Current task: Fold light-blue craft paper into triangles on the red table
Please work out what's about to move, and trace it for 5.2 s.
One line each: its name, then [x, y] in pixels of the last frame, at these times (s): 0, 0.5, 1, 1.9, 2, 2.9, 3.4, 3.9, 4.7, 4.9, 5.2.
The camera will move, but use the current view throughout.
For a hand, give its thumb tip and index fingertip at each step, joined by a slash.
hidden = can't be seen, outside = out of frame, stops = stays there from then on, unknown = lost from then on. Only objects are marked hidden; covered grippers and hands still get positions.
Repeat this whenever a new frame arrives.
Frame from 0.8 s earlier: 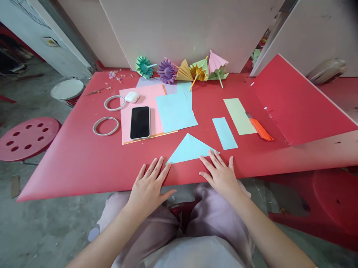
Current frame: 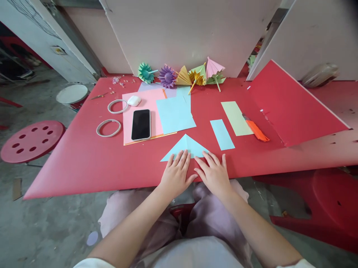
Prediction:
light-blue folded paper triangle: [186, 149] [187, 148] [200, 178] [191, 161] [191, 160] [186, 157] [184, 152] [184, 152] [190, 163] [191, 160] [191, 160]
left hand: [197, 174]/[192, 154] [200, 177]/[195, 156] [194, 175]/[197, 177] [190, 153]/[178, 160] [189, 153]/[177, 160] [182, 152]/[176, 158] [188, 162]/[190, 154] [188, 166]/[189, 152] [189, 162]/[192, 162] [188, 161]/[191, 158] [186, 159]/[189, 159]
right hand: [198, 167]/[196, 157] [221, 162]/[219, 156] [227, 164]/[222, 154] [201, 134]/[202, 137] [208, 128]/[208, 131] [199, 138]/[199, 135] [200, 139]/[199, 137] [201, 140]/[199, 137] [200, 162]/[198, 158] [201, 160]/[198, 162] [200, 161]/[198, 164]

